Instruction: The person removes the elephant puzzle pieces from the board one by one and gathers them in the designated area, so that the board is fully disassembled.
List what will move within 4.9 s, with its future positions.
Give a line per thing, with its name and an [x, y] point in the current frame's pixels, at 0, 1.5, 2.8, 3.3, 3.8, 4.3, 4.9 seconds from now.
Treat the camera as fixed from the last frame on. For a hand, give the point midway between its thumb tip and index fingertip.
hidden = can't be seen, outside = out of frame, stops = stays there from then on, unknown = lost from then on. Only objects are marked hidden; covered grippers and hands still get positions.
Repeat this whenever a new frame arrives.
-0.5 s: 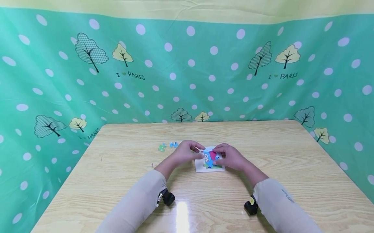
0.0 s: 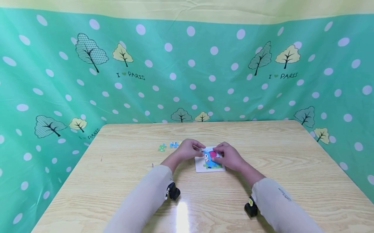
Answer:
pale blue and pink puzzle piece: [209, 151] [208, 151] [206, 149] [203, 149] [199, 151] [193, 153] [184, 154]
left hand: [203, 152] [201, 154] [203, 151] [199, 151] [195, 152] [189, 154] [179, 157]

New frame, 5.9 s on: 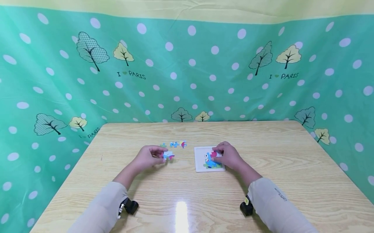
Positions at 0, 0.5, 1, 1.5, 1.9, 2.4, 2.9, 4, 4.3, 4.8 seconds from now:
pale blue and pink puzzle piece: [168, 155] [161, 154] stops
left hand: [164, 158] [156, 157] [155, 158] [158, 156] [165, 152] [174, 150] [183, 148] [204, 150] [207, 153] [207, 158]

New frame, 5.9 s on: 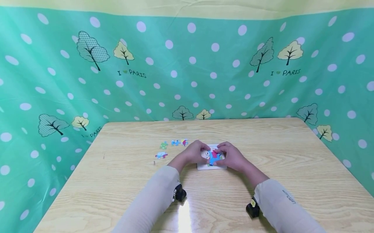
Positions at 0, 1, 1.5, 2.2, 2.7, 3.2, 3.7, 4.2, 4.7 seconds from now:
blue puzzle piece with elephant eye: [209, 155] [209, 151] [205, 150] [201, 152] [196, 153] [188, 153] [180, 154] [176, 155] [174, 153]
left hand: [208, 157] [207, 153] [203, 151] [199, 154] [194, 154] [185, 154] [178, 155] [173, 157] [171, 155]

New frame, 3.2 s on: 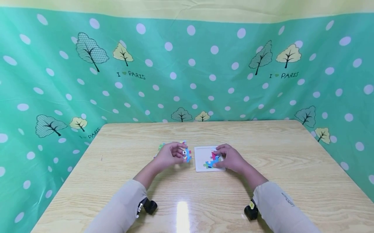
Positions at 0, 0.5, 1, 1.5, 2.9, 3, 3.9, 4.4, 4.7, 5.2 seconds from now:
blue puzzle piece with elephant eye: [186, 155] [179, 155] [175, 157] stops
left hand: [184, 156] [177, 157] [172, 158] [170, 156] [172, 148] [173, 148] [185, 153] [195, 158] [200, 159] [208, 163]

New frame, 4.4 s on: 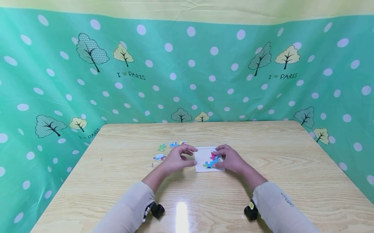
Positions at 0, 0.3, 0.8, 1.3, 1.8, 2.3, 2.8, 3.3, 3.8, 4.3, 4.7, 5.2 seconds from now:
blue and green puzzle piece: [209, 165] [209, 165] [209, 165] [209, 165] [210, 164] [211, 164] [210, 164] [211, 162] [206, 162] [201, 161] [196, 158] [190, 151]
left hand: [195, 158] [200, 159] [208, 164] [208, 167] [206, 167] [206, 167] [206, 167] [208, 164] [202, 162] [196, 162] [191, 158] [186, 153]

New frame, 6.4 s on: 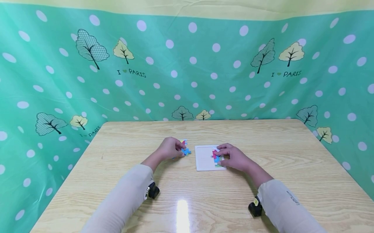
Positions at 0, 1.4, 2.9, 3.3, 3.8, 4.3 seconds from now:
left hand: [183, 154] [186, 153] [205, 149] [208, 147] [210, 148] [209, 152]

